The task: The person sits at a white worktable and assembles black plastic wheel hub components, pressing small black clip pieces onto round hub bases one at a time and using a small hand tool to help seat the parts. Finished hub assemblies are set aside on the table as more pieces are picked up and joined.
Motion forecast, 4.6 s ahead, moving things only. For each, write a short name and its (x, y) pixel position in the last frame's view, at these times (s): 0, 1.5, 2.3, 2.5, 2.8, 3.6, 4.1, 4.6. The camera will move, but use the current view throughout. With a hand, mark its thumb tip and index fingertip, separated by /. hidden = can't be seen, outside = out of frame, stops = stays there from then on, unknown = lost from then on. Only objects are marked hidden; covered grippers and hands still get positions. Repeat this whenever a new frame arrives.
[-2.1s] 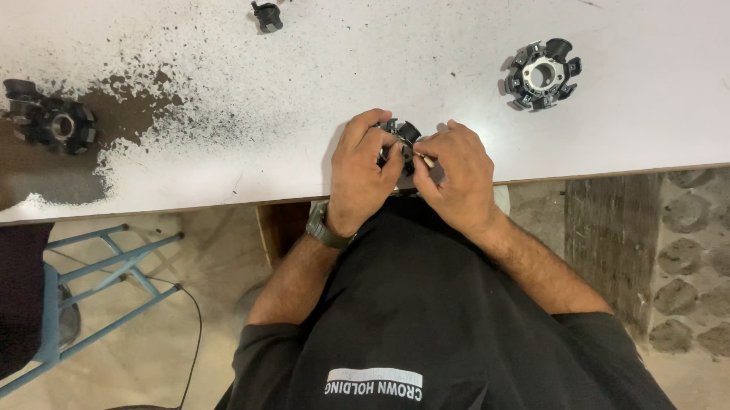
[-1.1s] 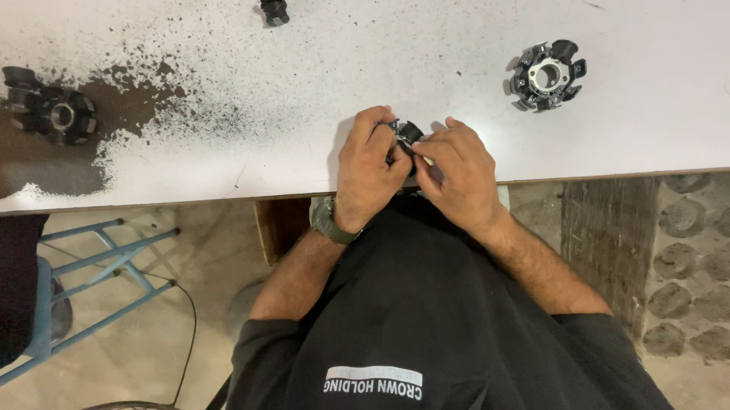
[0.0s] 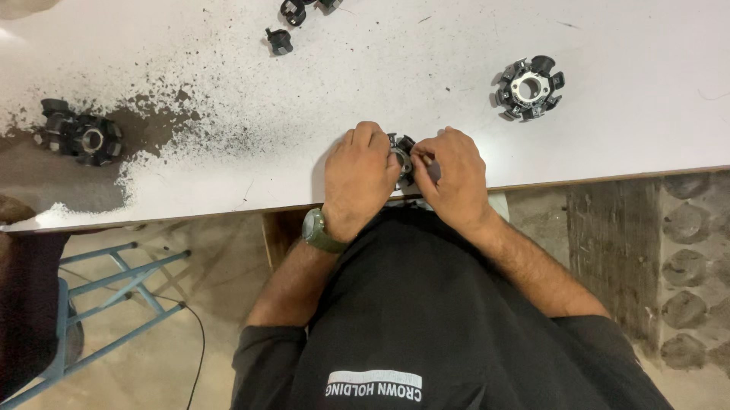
black round hub with metal center: (398, 162) (400, 165) (400, 164) (400, 164) (400, 165) (485, 128) (499, 114) (521, 92)
black round hub with metal center: (94, 140) (94, 140) (94, 140) (94, 140) (94, 140) (82, 137) (227, 125) (385, 166)
small pale-handled hand tool: (424, 158) (418, 163) (409, 165) (414, 168) (409, 169) (506, 126) (519, 113) (480, 150)
left hand: (393, 158)/(385, 144) (386, 155)/(387, 144) (382, 165)/(382, 155) (384, 165)/(382, 156) (384, 167)/(382, 157) (117, 103)/(20, 118) (277, 130)/(187, 77) (385, 179)/(366, 139)
right hand: (416, 159)/(420, 149) (414, 167)/(417, 156) (406, 169)/(408, 159) (407, 168)/(409, 158) (408, 168)/(410, 162) (500, 128)/(503, 128) (516, 113)/(519, 115) (482, 150)/(489, 141)

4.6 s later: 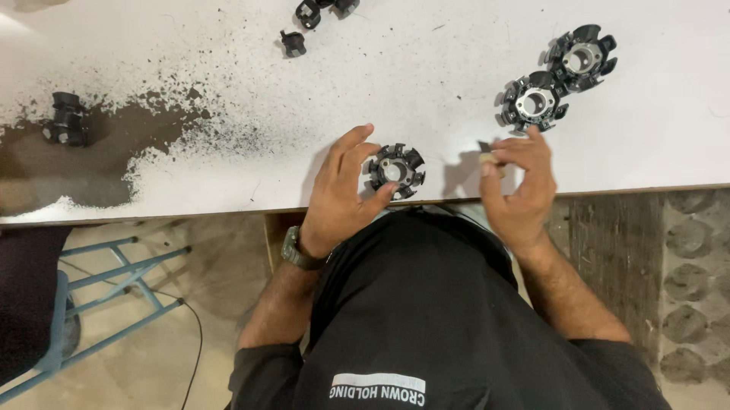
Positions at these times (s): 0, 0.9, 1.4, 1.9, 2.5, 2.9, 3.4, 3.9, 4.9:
small pale-handled hand tool: (490, 159) (422, 178) (429, 180) (426, 176) (448, 204) (436, 190) (433, 186) (429, 183) (421, 184)
left hand: (394, 185)/(377, 145) (402, 181)/(400, 172) (401, 174)/(395, 171) (400, 171)/(395, 168) (411, 160)/(411, 154) (393, 177)/(394, 169) (391, 180)/(391, 171) (394, 179)/(393, 170) (388, 170)/(384, 165)
right hand: (492, 159)/(499, 151) (415, 176)/(418, 167) (420, 179)/(423, 170) (420, 177)/(420, 169) (439, 198)/(442, 192) (428, 188)/(432, 180) (422, 183)/(426, 175) (420, 182)/(424, 173) (411, 181)/(413, 172)

